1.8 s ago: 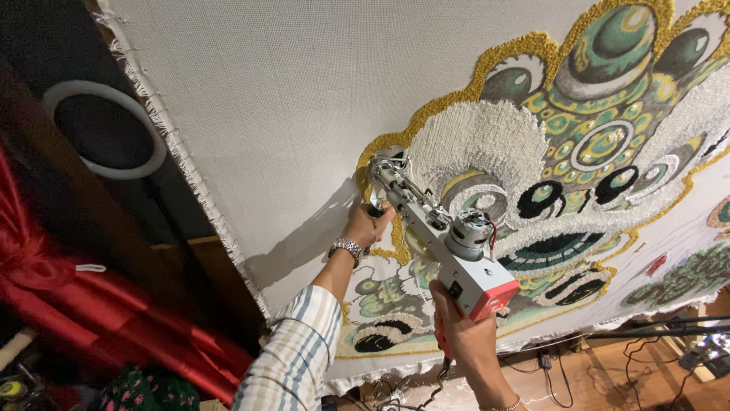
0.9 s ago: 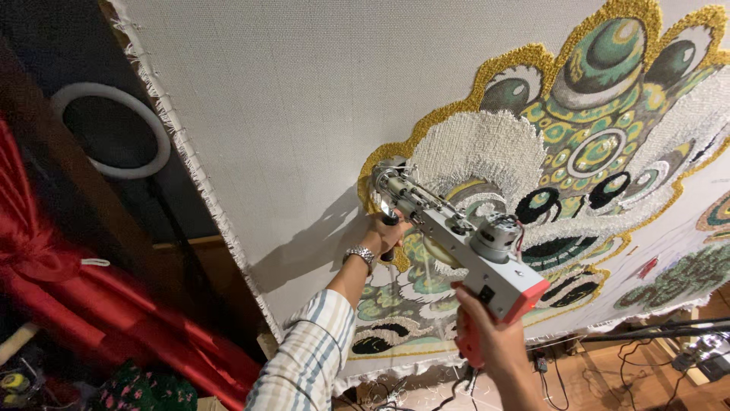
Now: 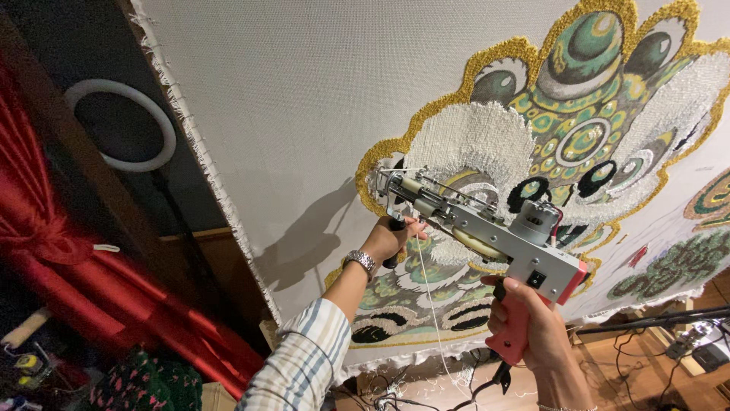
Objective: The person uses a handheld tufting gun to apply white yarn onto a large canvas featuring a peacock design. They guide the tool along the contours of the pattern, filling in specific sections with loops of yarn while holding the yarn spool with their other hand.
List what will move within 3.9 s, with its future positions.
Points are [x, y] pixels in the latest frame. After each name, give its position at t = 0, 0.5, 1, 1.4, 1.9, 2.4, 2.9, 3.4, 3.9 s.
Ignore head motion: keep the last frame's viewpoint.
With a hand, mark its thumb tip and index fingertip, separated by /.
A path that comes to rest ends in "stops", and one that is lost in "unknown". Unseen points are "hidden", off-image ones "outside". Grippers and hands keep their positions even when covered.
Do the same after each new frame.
grey and red tufting gun: [500, 244] [493, 234] [486, 227] [509, 236] [514, 259] [457, 260] [425, 303] [433, 318] [502, 271]
white yarn strand: [429, 291] [423, 290] [417, 289] [438, 289] [437, 310] [585, 344] [690, 263] [628, 268] [424, 312]
left hand: [424, 224]/[423, 229] [415, 226]/[417, 230] [408, 224]/[411, 230] [426, 233]/[425, 226] [437, 247]/[436, 246] [398, 241]/[396, 237] [395, 258]/[401, 259] [406, 275]/[409, 272] [418, 266]/[417, 264]
right hand: [511, 284]/[485, 283] [503, 271]/[477, 276] [498, 262]/[473, 271] [527, 269]/[495, 276] [556, 291]/[521, 267] [620, 371]/[642, 375] [699, 201]/[689, 198] [669, 254]/[667, 224] [542, 328]/[518, 315]

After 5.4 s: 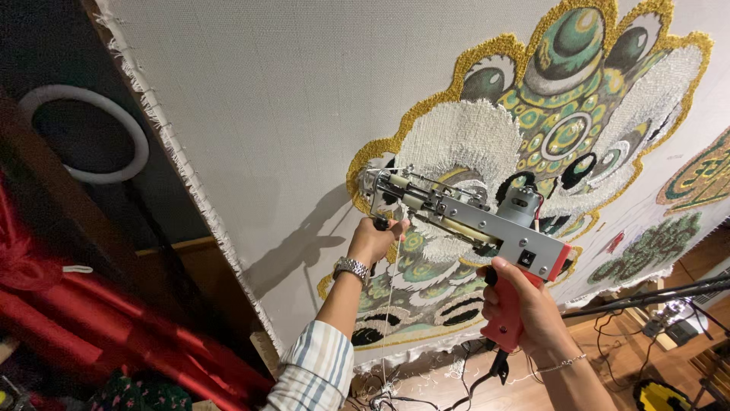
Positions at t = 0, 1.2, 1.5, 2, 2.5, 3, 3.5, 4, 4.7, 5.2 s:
grey and red tufting gun: [488, 228] [448, 217] [449, 217] [447, 215] [447, 213] [463, 220] [507, 229] [496, 231] [481, 214] [450, 207]
white yarn strand: [391, 291] [390, 275] [396, 274] [404, 271] [400, 272] [400, 274] [409, 277] [400, 289] [393, 285] [374, 281]
left hand: [407, 223]/[399, 240] [358, 198]/[348, 207] [357, 202]/[349, 206] [353, 204]/[344, 206] [352, 201]/[345, 204] [384, 209]/[368, 221] [424, 216]/[426, 225] [413, 224]/[414, 231] [401, 217]/[404, 224] [376, 211]/[374, 223]
right hand: [498, 262]/[485, 276] [433, 259]/[430, 264] [436, 260]/[430, 261] [436, 259]/[427, 260] [436, 258]/[431, 262] [455, 268]/[438, 261] [518, 284]/[491, 274] [508, 284]/[480, 275] [489, 266]/[463, 260] [438, 256]/[423, 249]

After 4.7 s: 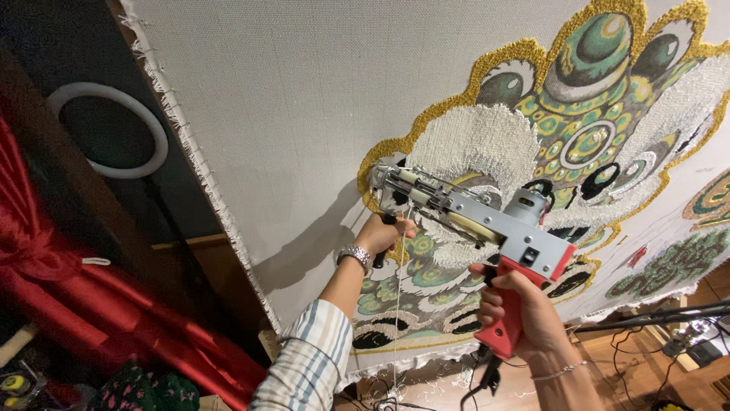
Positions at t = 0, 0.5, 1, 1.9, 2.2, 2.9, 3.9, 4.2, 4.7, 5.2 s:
grey and red tufting gun: [493, 224] [460, 216] [458, 220] [473, 220] [501, 226] [512, 242] [463, 222] [449, 226] [456, 230] [515, 238]
white yarn strand: [399, 291] [379, 286] [399, 280] [412, 286] [427, 285] [425, 293] [410, 282] [401, 280] [402, 291] [418, 287]
left hand: [410, 222]/[413, 230] [385, 215]/[382, 228] [382, 210]/[371, 223] [395, 210]/[379, 209] [426, 218]/[418, 207] [433, 229]/[434, 231] [411, 209]/[407, 217] [398, 205]/[393, 209] [402, 207]/[396, 212] [434, 222]/[432, 220]
right hand: [498, 279]/[471, 271] [445, 266]/[430, 258] [445, 267]/[435, 265] [464, 270]/[448, 264] [508, 280]/[479, 270] [522, 300]/[493, 286] [460, 277]/[451, 259] [444, 271]/[441, 267] [453, 280]/[443, 265] [524, 295]/[502, 274]

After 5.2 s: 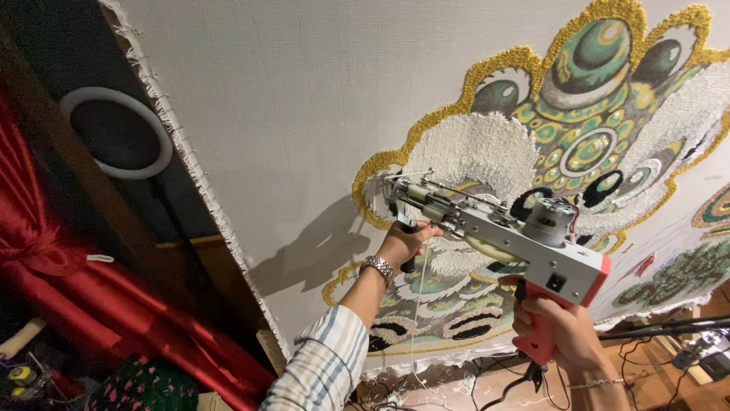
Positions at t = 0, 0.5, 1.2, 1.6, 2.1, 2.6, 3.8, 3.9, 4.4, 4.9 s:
grey and red tufting gun: [519, 247] [515, 266] [490, 278] [486, 274] [465, 274] [447, 271] [435, 260] [435, 260] [438, 255] [439, 251]
white yarn strand: [420, 295] [429, 312] [411, 327] [410, 327] [402, 324] [406, 312] [412, 307] [413, 301] [382, 276] [388, 267]
left hand: [436, 229]/[434, 226] [438, 246]/[436, 246] [425, 269]/[421, 271] [419, 267]/[415, 272] [409, 262]/[403, 266] [381, 256]/[364, 261] [345, 226]/[337, 225] [345, 224]/[338, 223] [349, 218]/[338, 214] [348, 213]/[339, 211]
right hand: [528, 305]/[505, 284] [525, 325]/[500, 303] [501, 334]/[480, 318] [495, 327]/[475, 312] [463, 324]/[456, 307] [443, 314]/[439, 304] [429, 304]/[429, 303] [428, 301]/[430, 304] [430, 299]/[427, 294] [431, 296]/[429, 293]

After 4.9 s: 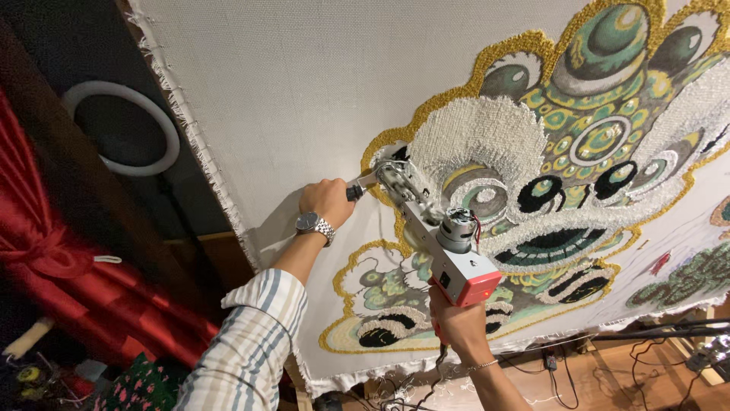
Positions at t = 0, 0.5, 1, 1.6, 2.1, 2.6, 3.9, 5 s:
grey and red tufting gun: [443, 242] [445, 235] [450, 238] [455, 243] [516, 255] [540, 264] [494, 273] [448, 260]
white yarn strand: [390, 257] [398, 256] [387, 251] [403, 285] [443, 295] [436, 304] [412, 324] [406, 308]
left hand: [351, 202]/[342, 200] [349, 193]/[341, 190] [352, 196]/[346, 193] [359, 204]/[353, 204] [444, 230]/[439, 229] [449, 242]/[447, 247] [416, 269]/[415, 277] [362, 228]/[355, 229]
right hand: [432, 287]/[431, 285] [435, 282]/[434, 276] [436, 285]/[435, 277] [444, 291]/[445, 296] [512, 318]/[502, 286] [539, 325]/[517, 293] [499, 326]/[483, 306] [441, 303]/[438, 304]

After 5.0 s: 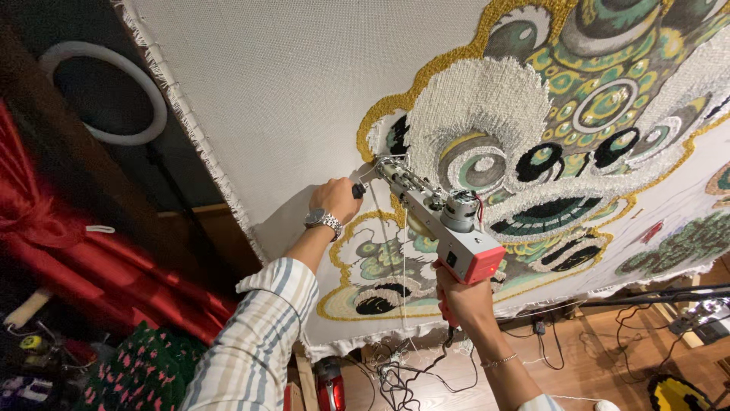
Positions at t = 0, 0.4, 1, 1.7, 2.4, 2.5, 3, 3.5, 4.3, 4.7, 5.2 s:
grey and red tufting gun: [447, 226] [445, 220] [449, 215] [451, 202] [452, 196] [453, 195] [457, 199] [459, 205] [530, 223] [522, 233] [494, 243]
white yarn strand: [404, 274] [402, 269] [404, 264] [412, 256] [410, 246] [410, 245] [409, 247] [407, 246] [423, 262] [427, 278] [405, 285]
left hand: [359, 196]/[352, 197] [356, 191]/[350, 192] [357, 184]/[350, 182] [356, 173]/[349, 170] [353, 163]/[344, 162] [353, 161]/[346, 160] [354, 160]/[346, 162] [359, 165]/[351, 162] [443, 198]/[448, 201] [435, 214]/[440, 214] [419, 235]/[419, 244]
right hand: [439, 269]/[436, 269] [437, 263]/[434, 264] [440, 259]/[439, 258] [440, 246]/[441, 249] [442, 243]/[440, 243] [442, 242]/[441, 242] [444, 246]/[442, 244] [446, 255]/[440, 242] [526, 284]/[508, 257] [526, 293]/[506, 267] [502, 299]/[482, 280]

